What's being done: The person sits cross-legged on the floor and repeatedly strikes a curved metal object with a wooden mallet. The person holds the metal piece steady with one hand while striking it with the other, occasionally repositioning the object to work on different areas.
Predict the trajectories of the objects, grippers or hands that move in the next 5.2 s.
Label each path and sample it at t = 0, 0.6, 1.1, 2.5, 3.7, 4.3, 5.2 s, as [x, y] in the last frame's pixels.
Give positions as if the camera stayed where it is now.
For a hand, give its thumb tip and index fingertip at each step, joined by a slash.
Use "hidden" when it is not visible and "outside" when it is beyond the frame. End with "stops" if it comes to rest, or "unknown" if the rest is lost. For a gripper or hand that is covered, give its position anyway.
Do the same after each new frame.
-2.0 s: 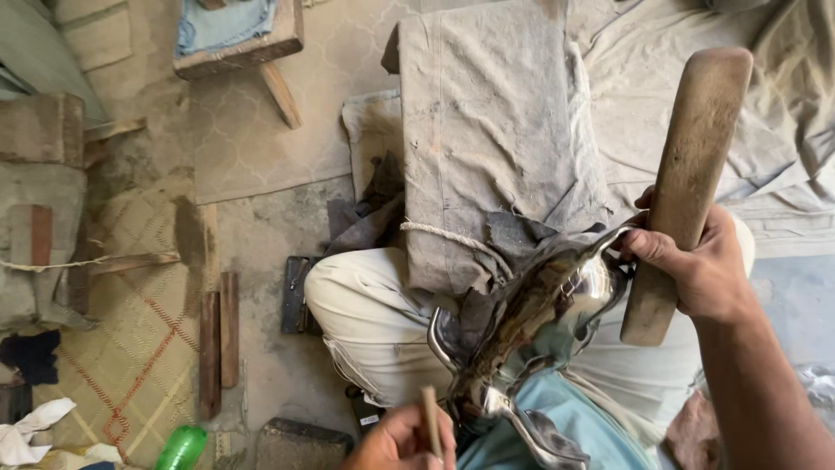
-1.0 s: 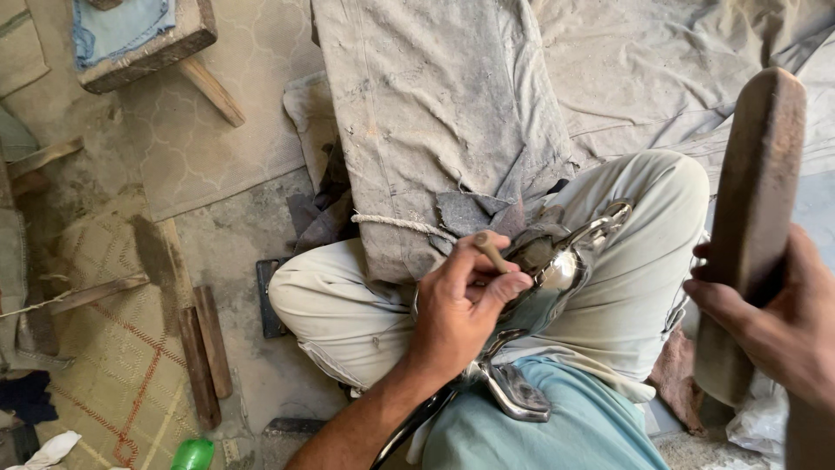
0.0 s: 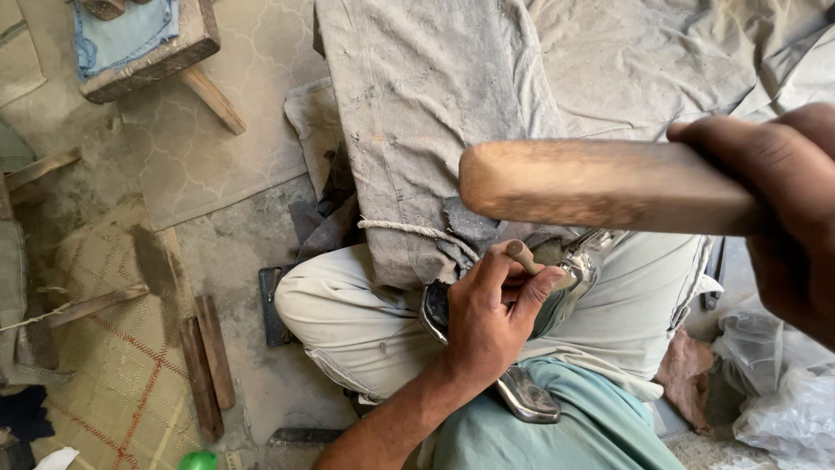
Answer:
flat wooden mallet: [646, 188] [689, 210] outside [646, 178] [744, 266] [711, 251] [584, 145]
small rod-shaped punch: [524, 260] [546, 247] [608, 253] [533, 230] [604, 264] [551, 230] [508, 242]
shiny curved metal animal figure: [544, 307] [543, 293] [526, 309] [539, 287] [531, 301] [527, 296] [536, 285]
left hand: [558, 276]/[536, 266] [565, 267]/[547, 233] [593, 275]/[617, 235] [555, 254]/[535, 240] [574, 269]/[610, 243] [562, 264]/[558, 213] [541, 262]/[518, 252]
right hand: [753, 194]/[693, 125] [765, 207]/[738, 164] [810, 281]/[810, 251] [734, 174]/[663, 122] [818, 287]/[791, 233] [807, 270]/[751, 219] [657, 135]/[604, 97]

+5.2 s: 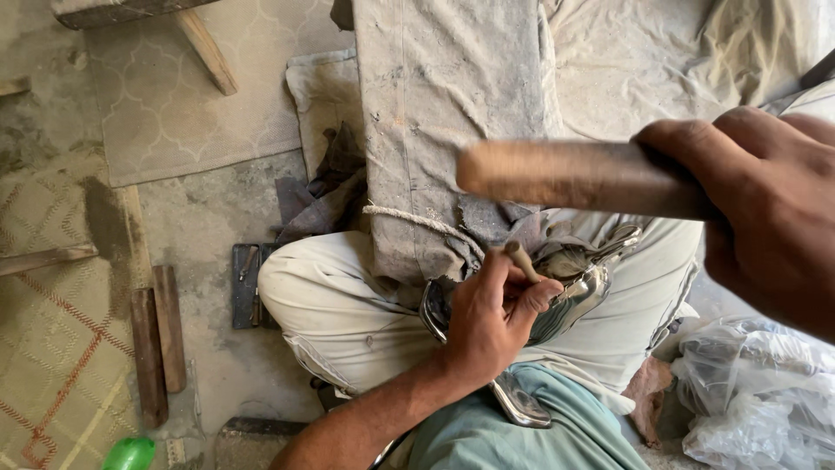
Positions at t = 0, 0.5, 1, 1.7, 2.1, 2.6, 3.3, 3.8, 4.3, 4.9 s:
flat wooden mallet: [620, 179] [638, 237] [696, 230] [775, 328] [701, 295] [672, 277] [619, 242] [637, 253] [704, 290] [780, 332]
small rod-shaped punch: [523, 264] [530, 280] [561, 277] [593, 308] [557, 263] [584, 275] [524, 288] [520, 299] [598, 295] [579, 313]
shiny curved metal animal figure: [548, 311] [552, 313] [544, 320] [538, 325] [529, 323] [531, 322] [542, 315] [543, 321] stops
left hand: [557, 288]/[531, 275] [557, 299]/[539, 281] [575, 307]/[561, 285] [568, 311]/[608, 288] [569, 299]/[565, 259] [582, 307]/[590, 266] [547, 304]/[529, 291] [553, 305]/[537, 282] [589, 321]/[609, 280] [575, 317]/[587, 298]
right hand: [695, 180]/[652, 135] [755, 230]/[658, 178] [779, 263]/[715, 202] [787, 341]/[772, 287] [797, 328]/[750, 265] unknown

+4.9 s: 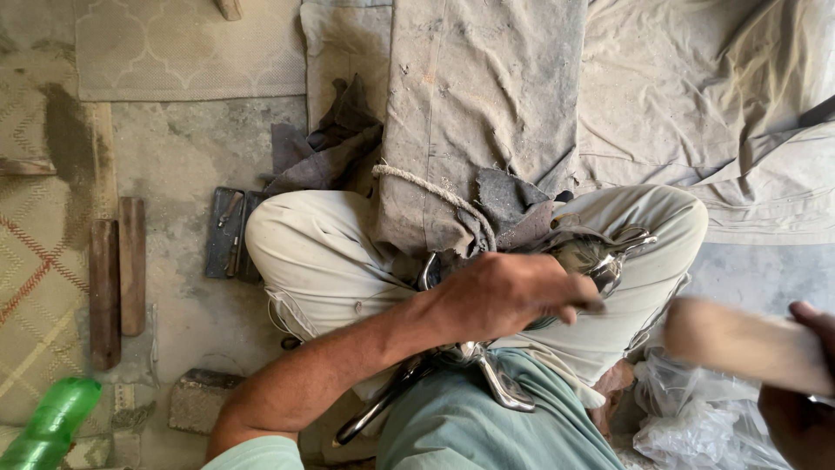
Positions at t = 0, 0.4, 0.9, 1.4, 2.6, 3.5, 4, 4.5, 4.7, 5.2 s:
flat wooden mallet: [757, 347] [707, 289] [739, 244] [648, 227] hidden [736, 261] [727, 216] [595, 234] [618, 225] [690, 265]
small rod-shaped punch: [584, 305] [588, 265] [588, 265] [537, 266] [599, 308] [578, 269] [558, 267] [519, 279] [518, 274] [545, 278]
left hand: [579, 309]/[597, 291] [582, 302]/[599, 249] [585, 296]/[596, 257] [556, 288]/[540, 269] [571, 306]/[614, 287] [575, 301]/[589, 253] [564, 296]/[565, 257] [543, 297]/[528, 283] [545, 297]/[529, 282] [556, 309]/[552, 278]
right hand: [776, 351]/[779, 288] [779, 330]/[757, 266] [779, 295]/[760, 232] [753, 245]/[689, 172] [770, 349]/[749, 284] [757, 325]/[744, 268] [736, 280]/[718, 222] [697, 243]/[636, 187] [724, 253]/[643, 186] [761, 292]/[721, 229]

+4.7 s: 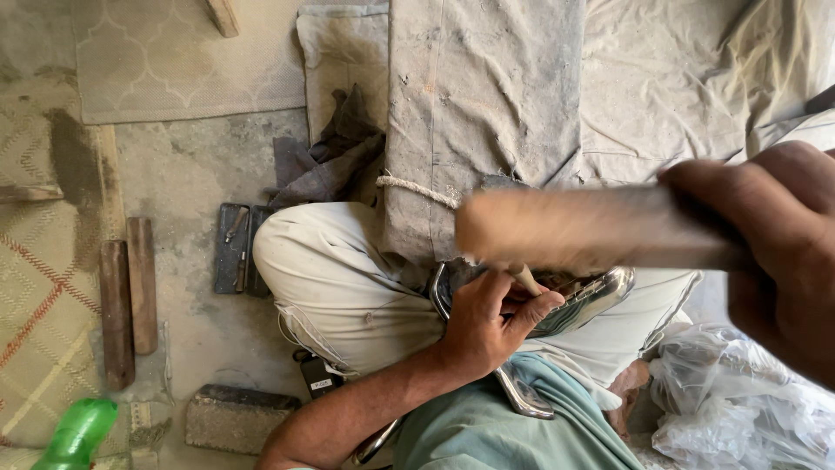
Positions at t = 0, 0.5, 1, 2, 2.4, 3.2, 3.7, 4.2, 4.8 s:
flat wooden mallet: [626, 228] [701, 263] [774, 312] [733, 259] [627, 249] [681, 279] [690, 285] [698, 290] [654, 252]
small rod-shaped punch: [527, 281] [554, 284] [597, 314] [587, 293] [525, 289] [547, 301] [583, 325] [544, 276] [541, 287]
left hand: [555, 303]/[538, 288] [568, 315]/[562, 284] [571, 315]/[608, 292] [578, 316]/[597, 275] [547, 304]/[532, 278] [564, 321]/[554, 287] [558, 318]/[593, 309] [552, 310]/[550, 269] [553, 313]/[546, 284]
right hand: [737, 253]/[651, 189] [776, 288]/[731, 226] [790, 330]/[784, 292] [765, 302]/[738, 250] [727, 257]/[670, 203] [754, 305]/[713, 246] [758, 352]/[741, 295] [752, 329]/[734, 275] [722, 275]/[693, 220]

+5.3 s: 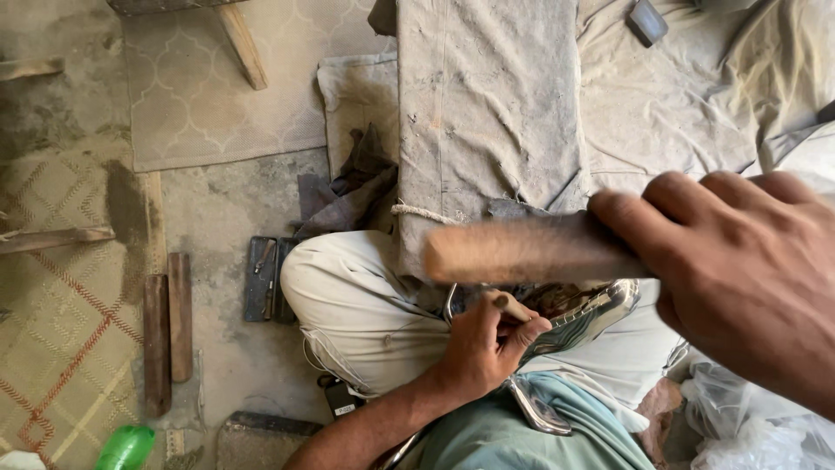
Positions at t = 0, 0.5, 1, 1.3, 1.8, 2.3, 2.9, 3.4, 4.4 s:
flat wooden mallet: [574, 248] [684, 304] [702, 312] [704, 273] [642, 236] [668, 279] [801, 332] [702, 273] [632, 305]
small rod-shaped punch: [515, 309] [523, 300] [530, 290] [556, 305] [524, 299] [533, 332] [583, 347] [548, 304] hidden
shiny curved metal animal figure: [568, 321] [562, 333] [556, 322] [558, 324] [557, 321] [561, 332] [563, 309] [558, 320] [562, 294]
left hand: [543, 329]/[523, 307] [564, 341]/[566, 319] [552, 322]/[548, 297] [561, 332]/[562, 292] [547, 323]/[531, 304] [551, 346]/[542, 323] [556, 342]/[578, 329] [554, 330]/[551, 295] [540, 347]/[526, 327]
right hand: [669, 251]/[600, 215] [774, 325]/[731, 264] [782, 330]/[750, 280] [774, 303]/[745, 253] [710, 270]/[660, 216] [711, 307]/[674, 247] [761, 344]/[744, 291] [778, 303]/[746, 256] [726, 302]/[664, 242]

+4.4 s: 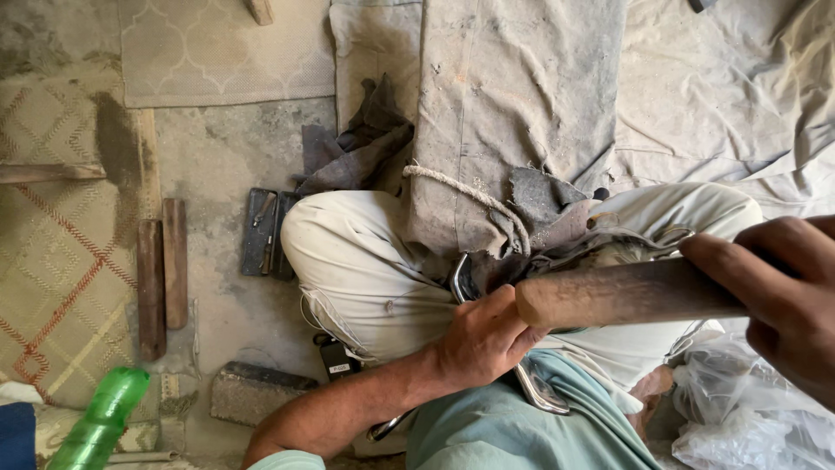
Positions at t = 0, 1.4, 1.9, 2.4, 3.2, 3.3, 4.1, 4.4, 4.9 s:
flat wooden mallet: [652, 292] [717, 287] [753, 241] [640, 243] [631, 308] [645, 323] [764, 352] [706, 335] hidden
small rod-shaped punch: hidden [560, 284] [571, 289] [530, 278] hidden hidden [581, 326] [526, 273] [570, 291]
shiny curved metal animal figure: [581, 274] [576, 300] [577, 300] [578, 302] [581, 274] [584, 279] [581, 302] stops
left hand: [550, 327]/[538, 305] [561, 315]/[568, 271] [567, 318]/[578, 277] [549, 310]/[531, 278] [536, 331]/[520, 308] [533, 325]/[518, 303] [543, 326]/[577, 318] [547, 306]/[542, 278] [560, 326]/[575, 278]
right hand: [755, 297]/[700, 229] [804, 319]/[786, 276] [756, 310]/[738, 264] [718, 267]/[693, 206] [724, 335]/[680, 260] [724, 338]/[692, 259] [694, 366]/[707, 324] [715, 369]/[729, 314] unknown

